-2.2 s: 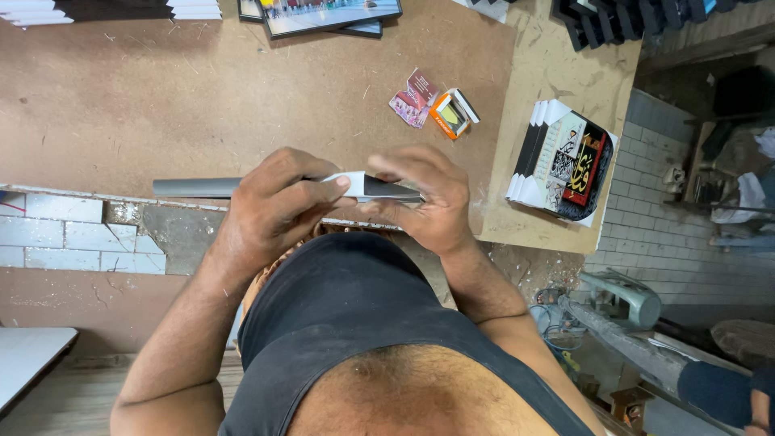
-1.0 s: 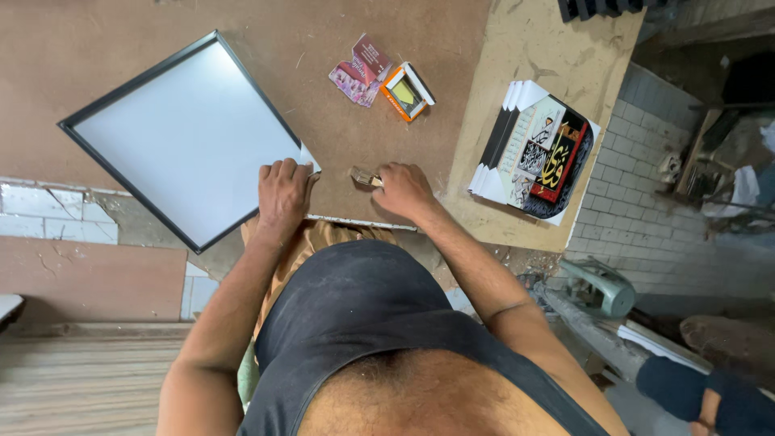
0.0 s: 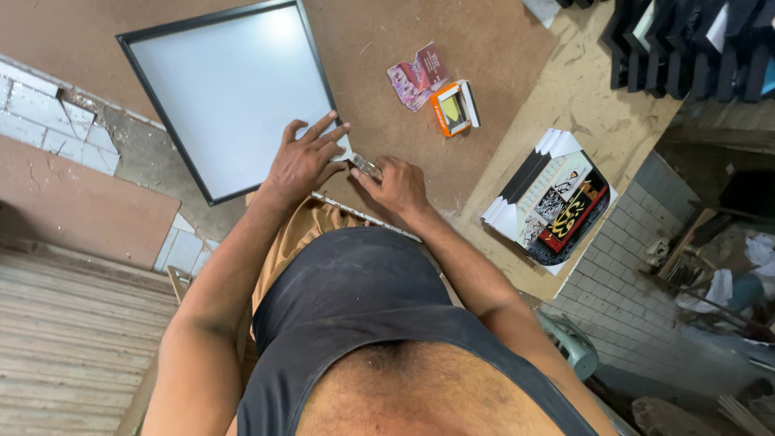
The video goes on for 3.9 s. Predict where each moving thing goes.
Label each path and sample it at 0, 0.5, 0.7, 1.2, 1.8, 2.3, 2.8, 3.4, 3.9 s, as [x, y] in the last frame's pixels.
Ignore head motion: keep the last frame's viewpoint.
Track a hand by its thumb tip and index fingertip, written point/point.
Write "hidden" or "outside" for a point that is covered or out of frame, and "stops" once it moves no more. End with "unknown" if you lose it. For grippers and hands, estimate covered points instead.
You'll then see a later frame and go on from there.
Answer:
black-framed Kaaba picture: [230, 99] [263, 97] [273, 110] [339, 143] [311, 135] [308, 129] [313, 140] [220, 65] [224, 67]
metal staple gun with yellow trim: [367, 167] [426, 192] [426, 192] [426, 192] [426, 192] [426, 192] [426, 182] [425, 169] [392, 169]
white card corner protector: [345, 149] [357, 161] [395, 135] [446, 184] hidden hidden hidden outside outside
white card corner protector: hidden [455, 92] [452, 89] [459, 99] [404, 132] [372, 123] [383, 182] [337, 132] [334, 127]
left hand: [343, 169]/[340, 151] [221, 191]/[223, 189] [198, 187]/[192, 172] [305, 126]/[305, 96] [370, 179]/[373, 89] [366, 158]/[363, 139] [370, 199]/[390, 150] [339, 159]/[331, 137] [330, 147]/[328, 136]
right hand: [355, 172]/[378, 171] [409, 113]/[433, 99] [413, 109]/[429, 103] [430, 118]/[441, 123] [423, 170]/[442, 157] [403, 167]/[420, 155] [391, 151]/[388, 170] [397, 199]/[416, 165] [381, 177]/[399, 179]

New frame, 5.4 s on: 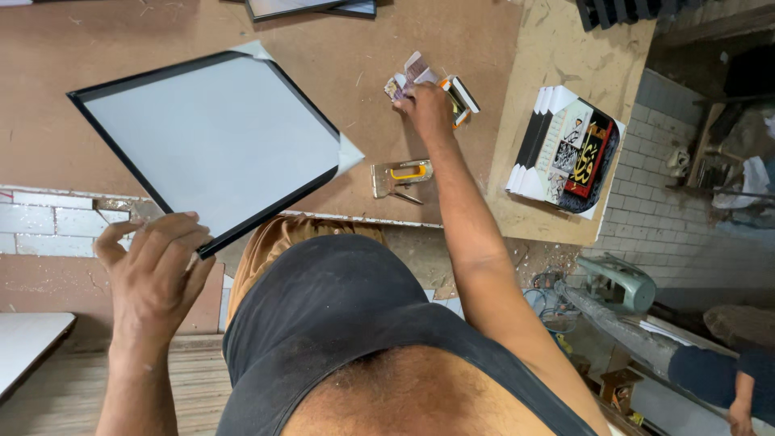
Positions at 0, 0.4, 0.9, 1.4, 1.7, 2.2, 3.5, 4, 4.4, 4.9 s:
black-framed Kaaba picture: [212, 148] [232, 207] [196, 193] [188, 192] [190, 174] [193, 162] [231, 137] [228, 129] [267, 135] [269, 145]
metal staple gun with yellow trim: [402, 177] [402, 177] [402, 177] [402, 177] [402, 177] [402, 177] [358, 158] [408, 148] [397, 157] [397, 157]
white card corner protector: [254, 51] hidden hidden hidden hidden hidden [132, 125] [129, 109] [153, 115] [149, 172]
white card corner protector: [349, 154] [363, 166] hidden hidden hidden hidden hidden [252, 38] [289, 55] hidden
white card corner protector: [406, 85] [411, 75] [287, 141] [259, 142] [255, 152] [277, 157] [338, 146] [333, 152] [387, 118] [393, 124]
white card corner protector: hidden hidden hidden hidden hidden hidden hidden hidden [389, 66] [396, 37]
left hand: [216, 249]/[201, 244] [241, 205]/[242, 179] [291, 188]/[220, 119] [260, 174]/[225, 172] [255, 176]/[222, 163] [266, 181]/[259, 138] [344, 166]/[334, 158] [257, 211]/[245, 205] [268, 220]/[265, 212] [312, 135]/[289, 102]
right hand: [395, 105]/[408, 94] [421, 86]/[423, 83] [334, 162]/[347, 139] [315, 155]/[320, 140] [280, 175]/[284, 141] [276, 113]/[296, 142] [353, 168]/[370, 165] [382, 145]/[402, 140] [382, 81]/[396, 76] [431, 54]/[427, 54]

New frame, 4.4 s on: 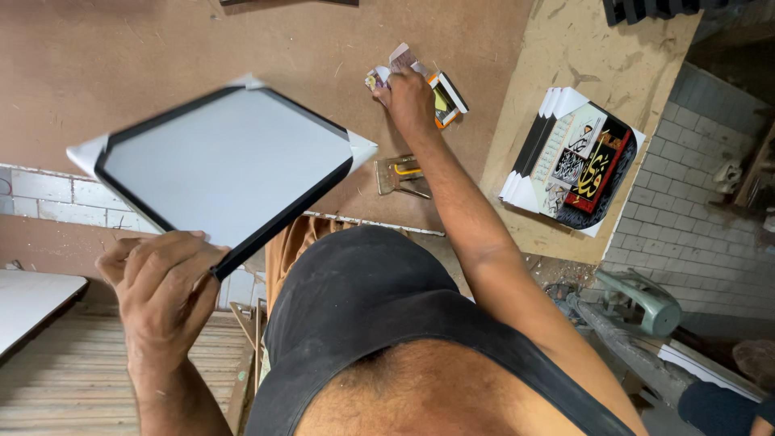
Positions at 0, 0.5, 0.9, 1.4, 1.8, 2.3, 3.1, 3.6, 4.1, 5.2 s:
black-framed Kaaba picture: [224, 170] [183, 209] [166, 211] [165, 204] [175, 201] [134, 156] [228, 142] [233, 158] [171, 225] outside
metal staple gun with yellow trim: [403, 173] [403, 173] [403, 173] [403, 173] [403, 173] [403, 173] [369, 177] [365, 181] [412, 180] [412, 180]
white card corner protector: [87, 155] [71, 228] [61, 231] [53, 227] [57, 204] [22, 208] [235, 233] [240, 244] [124, 269] outside
white card corner protector: [248, 82] hidden hidden hidden hidden [267, 90] [132, 121] [133, 140] [69, 194] hidden
white card corner protector: [361, 149] [339, 181] hidden hidden hidden hidden hidden [257, 60] [237, 131] hidden
white card corner protector: [385, 76] [377, 59] [275, 152] [251, 146] [273, 187] [263, 145] [342, 163] [343, 168] [316, 195] outside
left hand: [223, 260]/[217, 254] [250, 189]/[214, 158] [256, 181]/[187, 137] [243, 181]/[217, 164] [257, 206]/[231, 174] [259, 178]/[245, 148] [346, 182]/[334, 173] [348, 192]/[337, 174] [274, 237]/[244, 227] outside
right hand: [377, 93]/[393, 87] [404, 87]/[401, 85] [304, 161]/[305, 135] [291, 162]/[285, 145] [262, 161]/[272, 173] [358, 155]/[372, 135] [363, 188]/[383, 181] [357, 191]/[377, 182] [363, 173]/[374, 133] outside

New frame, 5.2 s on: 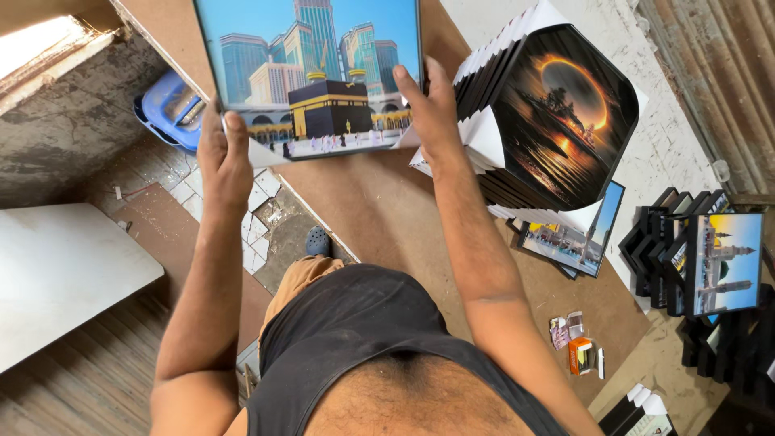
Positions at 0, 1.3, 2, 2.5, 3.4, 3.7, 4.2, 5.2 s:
black-framed Kaaba picture: [315, 67] outside hidden hidden hidden hidden hidden hidden
black-framed green-domed mosque picture: [727, 263] [727, 263] [720, 319] [731, 307] [670, 359] [724, 365] [607, 312] [736, 357]
white card corner protector: [263, 154] [253, 39] hidden hidden hidden hidden hidden hidden
white card corner protector: [409, 137] [416, 48] hidden hidden hidden hidden hidden hidden
white card corner protector: hidden hidden hidden hidden [526, 293] [556, 305] [546, 306] [522, 318]
left hand: [233, 119]/[239, 93] [284, 146]/[259, 122] [353, 263]/[332, 262] [425, 280]/[417, 275] [481, 257]/[501, 247] [511, 278]/[530, 263] [538, 315]/[564, 280] [512, 322]/[537, 291]
right hand: [400, 73]/[409, 63] [359, 183]/[356, 152] [683, 327]/[660, 319] [677, 314]/[668, 304] [517, 303]/[522, 305] [556, 317]/[557, 317] [545, 327]/[562, 324] [527, 301]/[513, 310]

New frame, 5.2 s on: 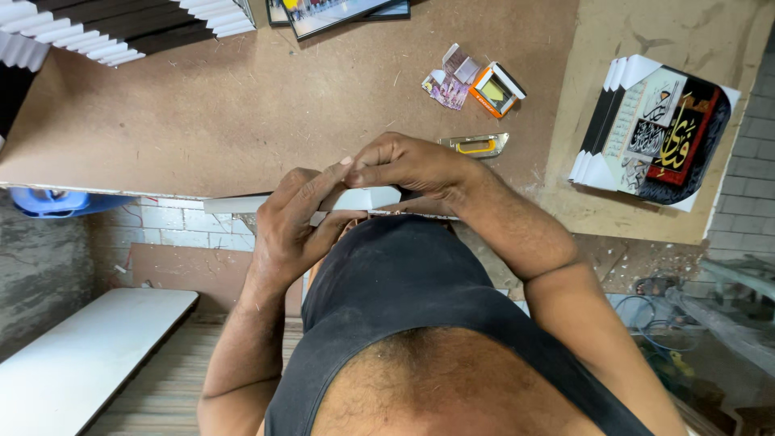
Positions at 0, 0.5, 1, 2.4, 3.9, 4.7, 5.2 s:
black-framed green-domed mosque picture: [321, 206] [319, 158] [289, 184] [300, 204] [193, 340] [438, 240] [322, 159]
metal staple gun with yellow trim: [475, 147] [450, 150] [439, 173] [468, 171] [468, 171] [468, 171] [457, 180]
white card corner protector: [368, 199] [366, 171] [381, 170] [409, 170] hidden hidden [318, 73]
white card corner protector: hidden hidden hidden [433, 81] [338, 198] [384, 208] [388, 171]
left hand: [363, 213]/[345, 166] [369, 192]/[358, 174] [391, 185]/[381, 179] [336, 261]/[337, 256] [350, 229]/[329, 225] [369, 212]/[375, 189] [394, 186]/[386, 176]
right hand: [355, 180]/[361, 197] [431, 176]/[439, 144] [445, 185]/[450, 169] [422, 108]/[437, 89] [390, 199]/[389, 186] [386, 174]/[391, 183] [456, 205]/[457, 180]

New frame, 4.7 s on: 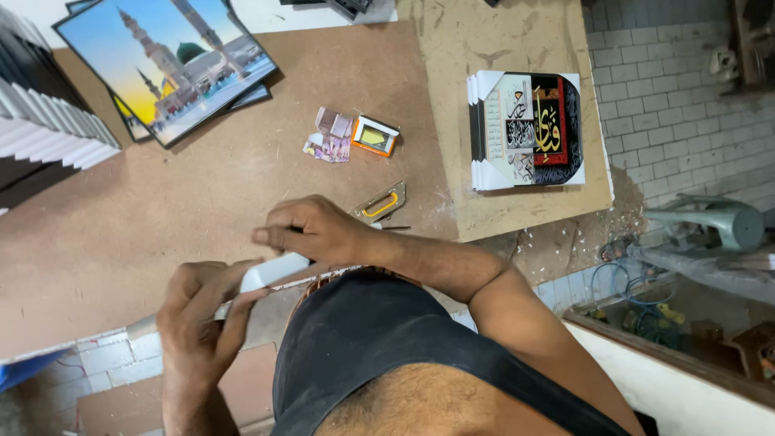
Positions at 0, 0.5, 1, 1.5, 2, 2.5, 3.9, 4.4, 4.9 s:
black-framed green-domed mosque picture: [236, 294] [193, 252] [187, 273] [188, 280] [196, 258] [184, 293] [161, 325] [200, 287] [180, 252]
metal staple gun with yellow trim: [379, 205] [369, 215] [345, 227] [321, 233] [365, 206] stops
white card corner protector: hidden [182, 169] [185, 187] [183, 191] [185, 174] [167, 225] hidden hidden [87, 251]
white card corner protector: [275, 271] [289, 233] [290, 236] [286, 236] [297, 232] [279, 207] hidden hidden [195, 162]
white card corner protector: hidden hidden hidden hidden hidden [306, 140] [215, 272] [260, 267] [282, 236]
left hand: [258, 282]/[251, 259] [301, 244]/[289, 238] [302, 252]/[289, 246] [300, 251]/[289, 247] [269, 315]/[246, 314] [203, 365]/[197, 356] [225, 291]/[194, 292] [256, 285]/[237, 254] [293, 249]/[277, 246]
right hand: [266, 240]/[279, 245] [371, 239]/[362, 216] [333, 247]/[353, 231] [306, 250]/[324, 240] [334, 233]/[354, 215] [309, 155]/[314, 143] [258, 266]/[242, 237] [235, 252]/[244, 269] [348, 235]/[347, 202]

